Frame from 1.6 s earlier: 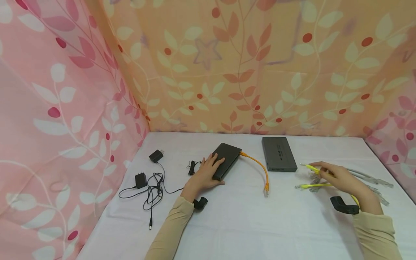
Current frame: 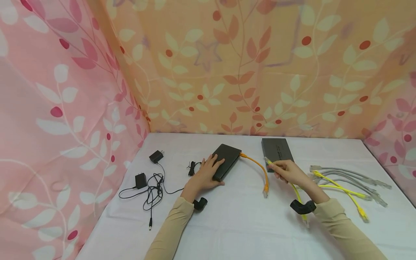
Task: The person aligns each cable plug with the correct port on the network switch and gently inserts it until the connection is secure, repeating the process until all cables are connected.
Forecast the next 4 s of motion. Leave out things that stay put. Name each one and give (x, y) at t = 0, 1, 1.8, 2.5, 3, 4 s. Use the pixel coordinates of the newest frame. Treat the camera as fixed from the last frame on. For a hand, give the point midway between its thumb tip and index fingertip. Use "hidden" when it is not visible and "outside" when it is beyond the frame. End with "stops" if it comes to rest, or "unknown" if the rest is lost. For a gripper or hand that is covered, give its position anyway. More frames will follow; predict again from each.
yellow ethernet cable: (294, 188) (280, 188) (268, 187) (266, 182) (266, 182) (264, 179)
right hand: (269, 168) (253, 170) (243, 166) (240, 165) (239, 164) (237, 162)

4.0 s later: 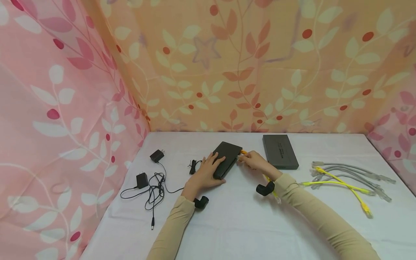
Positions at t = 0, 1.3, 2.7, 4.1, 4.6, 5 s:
yellow ethernet cable: (266, 177) (263, 174) (260, 172) (263, 174) (251, 163) (255, 165)

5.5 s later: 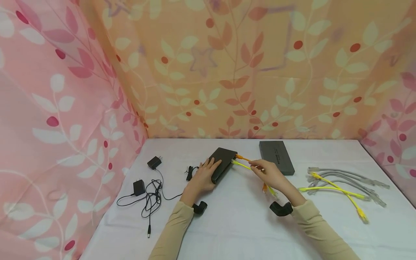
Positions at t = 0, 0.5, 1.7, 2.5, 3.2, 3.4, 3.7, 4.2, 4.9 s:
yellow ethernet cable: (333, 188) (333, 188) (333, 188) (334, 192) (334, 195) (334, 193) (326, 188) (314, 188) (305, 193)
right hand: (250, 167) (264, 166) (297, 188) (301, 192) (295, 183) (292, 180) (289, 174) (283, 175) (275, 173)

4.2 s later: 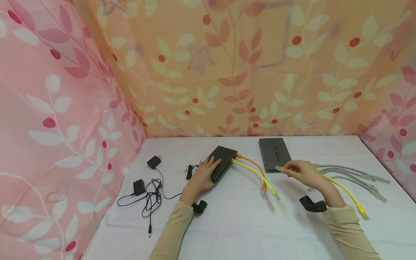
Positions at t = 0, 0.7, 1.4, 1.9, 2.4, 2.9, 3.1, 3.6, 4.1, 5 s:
yellow ethernet cable: (315, 186) (305, 191) (291, 188) (281, 188) (272, 189) (264, 189) (261, 188) (258, 191) stops
right hand: (283, 173) (275, 170) (260, 169) (250, 168) (240, 171) (235, 171) (233, 170) (231, 170) stops

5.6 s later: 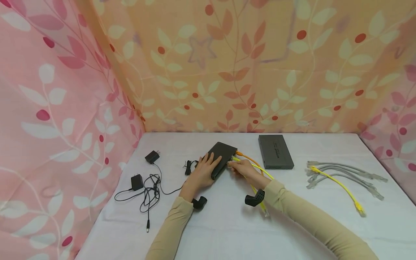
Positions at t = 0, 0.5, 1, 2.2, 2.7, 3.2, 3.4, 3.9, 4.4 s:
right hand: (228, 166) (228, 167) (229, 171) (248, 170) (268, 162) (290, 161) (299, 161) (315, 165) (317, 172)

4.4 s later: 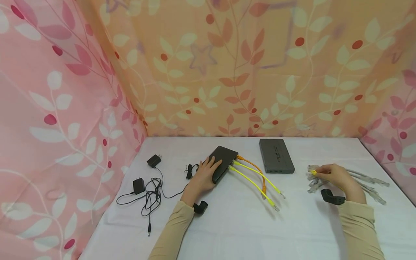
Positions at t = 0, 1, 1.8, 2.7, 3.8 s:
golden yellow ethernet cable with boots: (338, 186) (338, 187) (329, 187) (314, 189) (289, 192)
right hand: (318, 175) (315, 169) (299, 160) (278, 164) (261, 177)

